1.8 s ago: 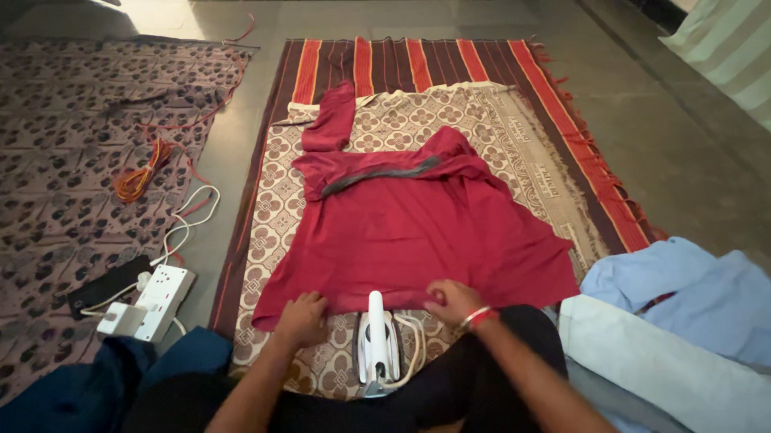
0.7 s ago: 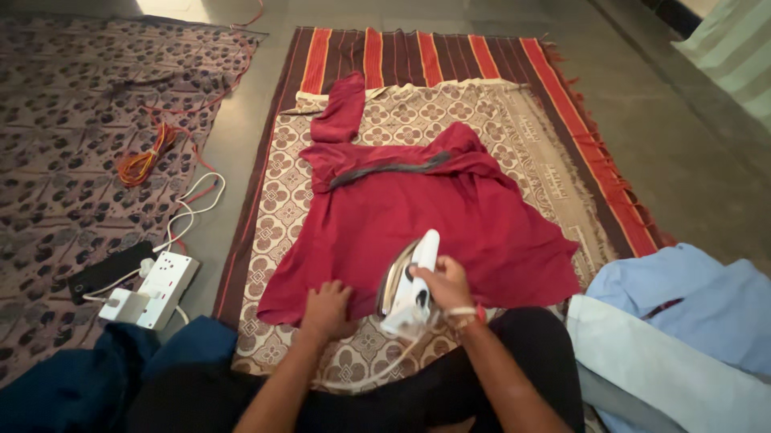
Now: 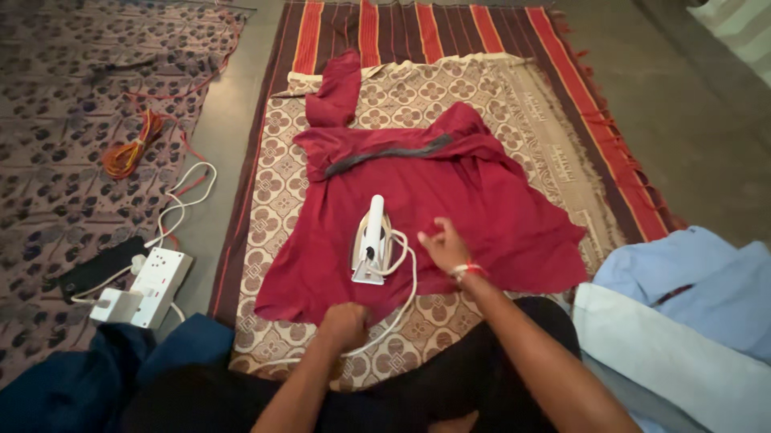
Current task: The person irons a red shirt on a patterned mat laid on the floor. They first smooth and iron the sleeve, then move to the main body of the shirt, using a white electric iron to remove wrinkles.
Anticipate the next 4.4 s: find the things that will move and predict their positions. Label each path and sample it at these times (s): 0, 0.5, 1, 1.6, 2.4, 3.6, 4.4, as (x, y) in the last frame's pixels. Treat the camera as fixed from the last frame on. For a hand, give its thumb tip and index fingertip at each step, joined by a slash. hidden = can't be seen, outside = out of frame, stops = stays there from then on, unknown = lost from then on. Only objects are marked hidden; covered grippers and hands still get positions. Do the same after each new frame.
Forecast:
white electric iron: (372, 241) (372, 241) (366, 240) (382, 284) (395, 277) (397, 256) (403, 240)
left hand: (362, 327)/(363, 324) (358, 330)/(361, 329) (356, 327)/(352, 323) (352, 328)/(346, 321) (358, 322)/(350, 318) stops
right hand: (420, 236)/(436, 220) (486, 310)/(486, 303) (351, 251)/(363, 224) (383, 300)/(382, 262) (396, 293)/(398, 256) (392, 281)/(403, 231) (401, 264)/(410, 215)

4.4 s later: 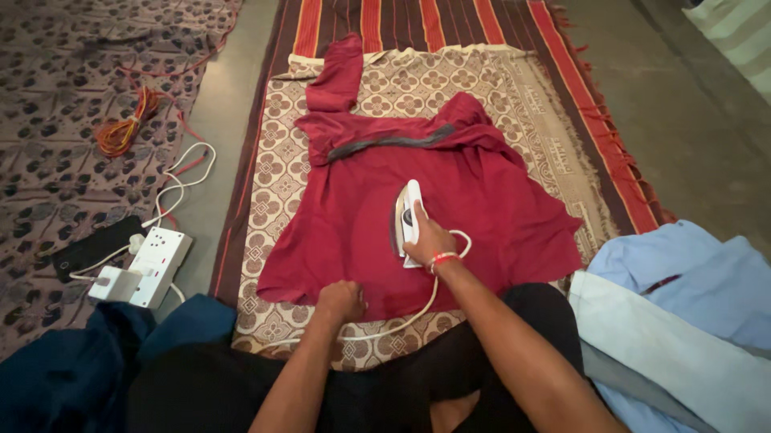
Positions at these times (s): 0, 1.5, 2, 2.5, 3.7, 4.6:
white electric iron: (410, 224) (455, 215) (482, 219) (464, 248) (413, 236) (392, 246)
left hand: (364, 303)/(356, 299) (364, 301)/(359, 296) (367, 307)/(360, 299) (366, 306)/(359, 299) (356, 296)/(342, 290) (309, 300)/(295, 313)
right hand: (409, 247)/(419, 199) (458, 237)/(465, 191) (483, 239)/(495, 194) (481, 274)/(477, 227) (426, 260)/(431, 223) (398, 272)/(409, 235)

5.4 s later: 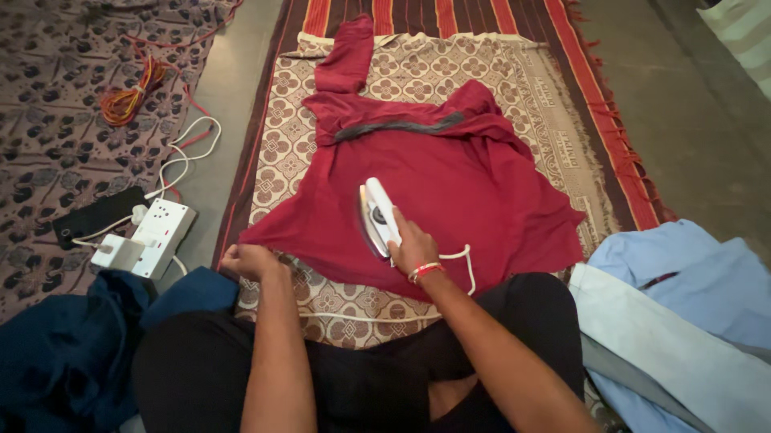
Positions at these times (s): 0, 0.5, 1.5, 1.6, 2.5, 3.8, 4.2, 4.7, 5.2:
white electric iron: (379, 220) (373, 237) (387, 224) (389, 223) (383, 222) (376, 218) (407, 247) (433, 242) (424, 250)
left hand: (246, 243)/(237, 243) (240, 244)/(227, 237) (339, 158)/(333, 156) (343, 158)/(339, 159) (291, 154)/(252, 131) (397, 315)/(397, 294) (415, 308)/(419, 299) (419, 306)/(421, 299) (425, 306)/(423, 299)
right hand: (391, 244)/(397, 206) (392, 260)/(390, 222) (398, 250)/(403, 222) (398, 248)/(403, 219) (393, 249)/(399, 219) (397, 235)/(391, 201) (434, 262)/(427, 229) (463, 246)/(453, 230) (448, 243)/(448, 235)

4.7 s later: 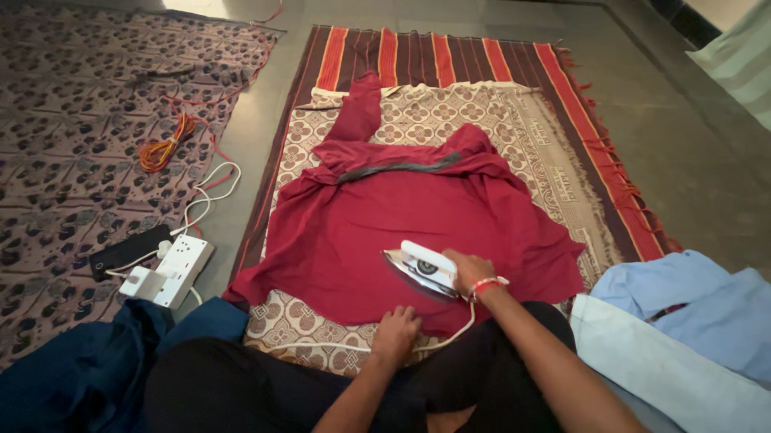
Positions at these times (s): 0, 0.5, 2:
white electric iron: (425, 269) (419, 278) (402, 295)
right hand: (454, 273)/(444, 258) (442, 271)/(441, 264) (391, 292)/(417, 290)

